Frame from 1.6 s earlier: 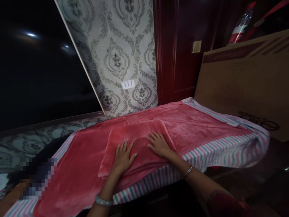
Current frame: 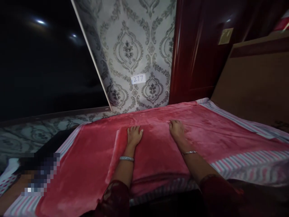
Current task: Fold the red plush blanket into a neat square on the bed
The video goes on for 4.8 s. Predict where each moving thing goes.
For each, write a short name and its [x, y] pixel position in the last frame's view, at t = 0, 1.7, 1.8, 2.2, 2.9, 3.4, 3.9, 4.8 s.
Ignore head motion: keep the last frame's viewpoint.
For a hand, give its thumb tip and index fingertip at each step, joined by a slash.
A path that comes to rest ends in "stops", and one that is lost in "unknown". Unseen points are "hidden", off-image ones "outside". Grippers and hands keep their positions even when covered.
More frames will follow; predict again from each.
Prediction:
folded red plush blanket: [149, 151] [150, 150] [150, 150] [150, 150] [151, 151] [150, 152] [148, 150] [143, 152]
left hand: [141, 130]/[140, 126] [123, 128]/[121, 129] unknown
right hand: [170, 123]/[170, 121] [172, 124]/[171, 123] [172, 124]/[171, 123] [173, 124]/[172, 123] [178, 137]/[178, 129] [185, 149]/[185, 140] [182, 146]/[178, 138] [177, 142]/[174, 138]

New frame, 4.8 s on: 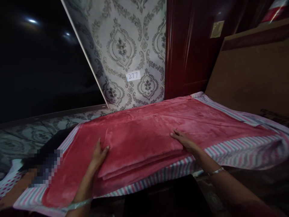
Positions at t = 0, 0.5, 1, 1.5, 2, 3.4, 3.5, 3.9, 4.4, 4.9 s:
left hand: [109, 143]/[103, 136] [145, 140]/[143, 132] [145, 141]/[143, 133] [145, 141]/[143, 133] [120, 161]/[119, 152] [110, 128]/[109, 132] unknown
right hand: [170, 133]/[168, 130] [179, 146]/[178, 141] [176, 147]/[176, 141] [181, 145]/[180, 141] [179, 147]/[180, 142] [147, 122]/[145, 118] [146, 119]/[144, 116] [146, 121]/[147, 120] [149, 124]/[148, 120] [174, 142]/[171, 133]

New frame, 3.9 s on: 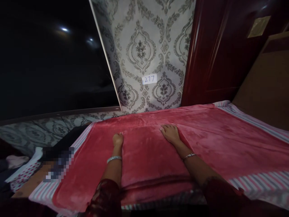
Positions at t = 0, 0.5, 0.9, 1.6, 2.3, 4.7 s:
left hand: [123, 133]/[120, 133] [121, 132]/[122, 134] [118, 159]/[114, 151] [116, 183]/[119, 166] [135, 127]/[135, 118] [118, 153]/[118, 153]
right hand: [161, 129]/[161, 127] [164, 133]/[162, 127] [196, 160]/[191, 147] [202, 170]/[193, 157] [165, 123]/[163, 117] [187, 150]/[184, 146]

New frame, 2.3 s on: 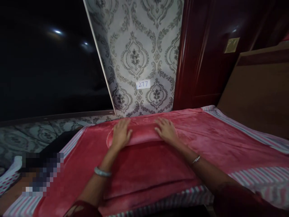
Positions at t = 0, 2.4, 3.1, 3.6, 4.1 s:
left hand: [129, 130]/[129, 121] [111, 158]/[111, 157] [118, 145]/[119, 142] [117, 141]/[118, 140] [117, 149]/[116, 151]
right hand: [157, 126]/[156, 120] [178, 151]/[176, 148] [166, 136]/[165, 133] unknown

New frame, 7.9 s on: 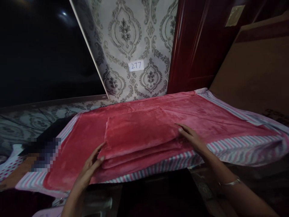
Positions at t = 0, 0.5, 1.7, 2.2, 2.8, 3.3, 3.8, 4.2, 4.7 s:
folded red plush blanket: [140, 134] [140, 135] [140, 138] [143, 137] [140, 140] [140, 139] [140, 139] [140, 140] [141, 138]
right hand: [178, 129]/[175, 124] [178, 137]/[175, 131] [176, 137]/[174, 127] [161, 113]/[162, 110] [158, 112]/[159, 112] [159, 109]/[158, 112] [156, 109]/[156, 109] [159, 111]/[159, 113] [163, 114]/[162, 114]

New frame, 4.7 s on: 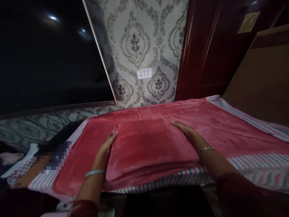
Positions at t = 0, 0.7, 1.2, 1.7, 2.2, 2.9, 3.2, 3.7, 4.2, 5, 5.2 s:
folded red plush blanket: [148, 146] [147, 135] [147, 135] [145, 135] [147, 134] stops
left hand: [118, 130]/[119, 131] [122, 132]/[119, 129] [115, 148]/[114, 147] [116, 158]/[113, 156] [118, 159]/[116, 159] [119, 158]/[117, 158] [118, 158]/[116, 159] [116, 157]/[110, 150] [113, 160]/[119, 152] [149, 146]/[144, 134] [149, 146]/[144, 134]
right hand: [172, 122]/[170, 121] [171, 123]/[171, 121] [186, 134]/[181, 135] [184, 148]/[187, 149] [182, 149]/[185, 151] [186, 144]/[191, 146] [188, 145]/[191, 145] [186, 144]/[187, 138] [187, 143]/[182, 140] [152, 143]/[151, 132] [151, 143]/[151, 132]

